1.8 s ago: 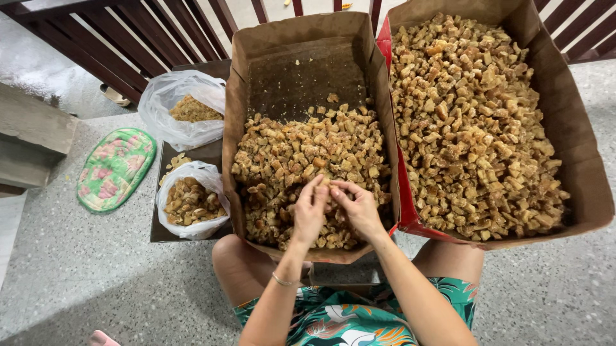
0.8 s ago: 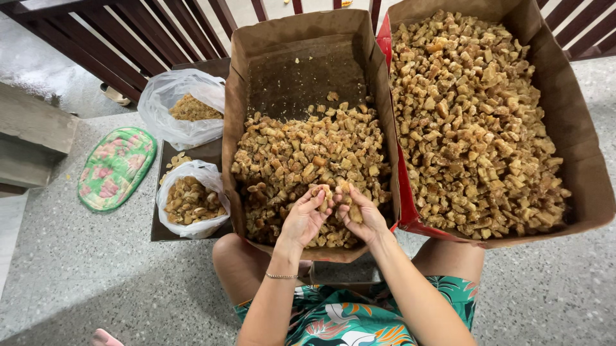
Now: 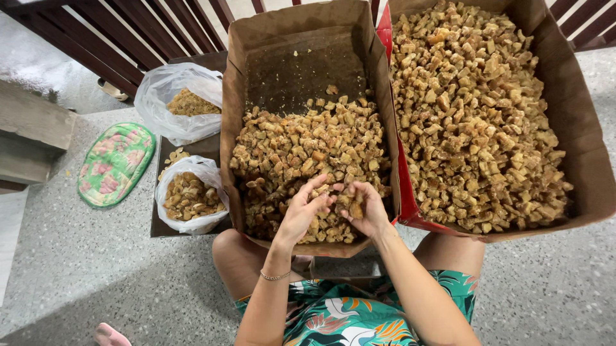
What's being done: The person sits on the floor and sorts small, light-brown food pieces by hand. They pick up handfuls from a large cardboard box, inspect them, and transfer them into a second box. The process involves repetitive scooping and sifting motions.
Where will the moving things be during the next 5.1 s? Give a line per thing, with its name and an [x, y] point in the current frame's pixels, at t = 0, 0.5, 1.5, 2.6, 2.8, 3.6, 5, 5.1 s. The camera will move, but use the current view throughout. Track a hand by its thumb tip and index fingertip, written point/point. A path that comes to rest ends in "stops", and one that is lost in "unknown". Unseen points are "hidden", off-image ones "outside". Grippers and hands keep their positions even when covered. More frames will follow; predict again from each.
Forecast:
handful of light-brown food pieces: [350, 202] [338, 196] [330, 197] [435, 153] [469, 132] hidden hidden hidden
handful of light-brown food pieces: hidden hidden hidden hidden hidden [313, 177] [336, 179] [336, 182]
left hand: [324, 195]/[324, 176] [327, 202]/[320, 174] [322, 188]/[323, 185] [275, 173]/[270, 165] [295, 164]/[283, 151] [303, 160]/[305, 152] [338, 186]/[329, 180] [338, 189]/[328, 182]
right hand: [357, 180]/[352, 190] [342, 182]/[336, 184] [335, 192]/[324, 189] [442, 128]/[439, 132] [499, 94]/[507, 97] [352, 173]/[348, 168] [358, 169]/[333, 164] [359, 169]/[332, 163]

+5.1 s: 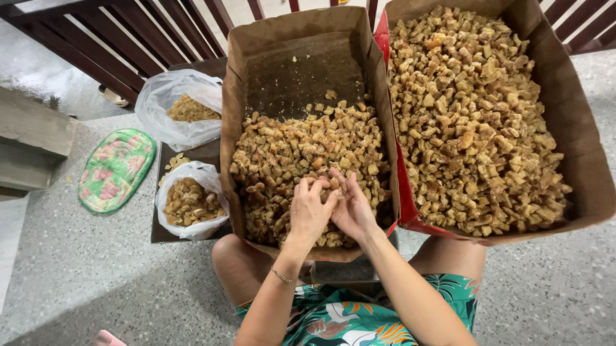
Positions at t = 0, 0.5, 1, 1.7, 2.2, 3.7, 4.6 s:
handful of light-brown food pieces: [333, 187] [335, 193] [334, 191] [344, 180] [346, 192] [329, 185] [331, 203]
left hand: [335, 194]/[325, 187] [325, 189]/[329, 186] [326, 182]/[325, 184] [314, 181]/[318, 179] [333, 185]/[335, 174] [328, 178]/[327, 175] [326, 183]/[335, 198]
right hand: [356, 174]/[329, 168] [341, 181]/[328, 177] [338, 181]/[334, 172] [363, 164]/[347, 161] [364, 171]/[342, 169] [334, 181]/[334, 171] [336, 186]/[332, 203]

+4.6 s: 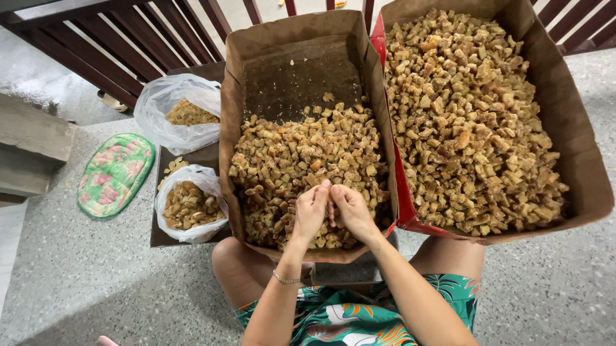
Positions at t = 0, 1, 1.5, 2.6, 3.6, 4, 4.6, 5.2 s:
handful of light-brown food pieces: [330, 204] [334, 212] [327, 201] [329, 196] [327, 206] [329, 193] [330, 189] [335, 191]
left hand: [325, 184]/[333, 198] [328, 198]/[320, 204] [316, 185]/[326, 208] [324, 177]/[331, 195] [319, 189]/[327, 193] [317, 177]/[319, 185] [319, 176]/[328, 180] [328, 178]/[333, 196]
right hand: [335, 186]/[331, 203] [341, 184]/[328, 212] [332, 190]/[326, 208] [333, 181]/[330, 200] [329, 189]/[321, 197] [338, 173]/[330, 203] stops

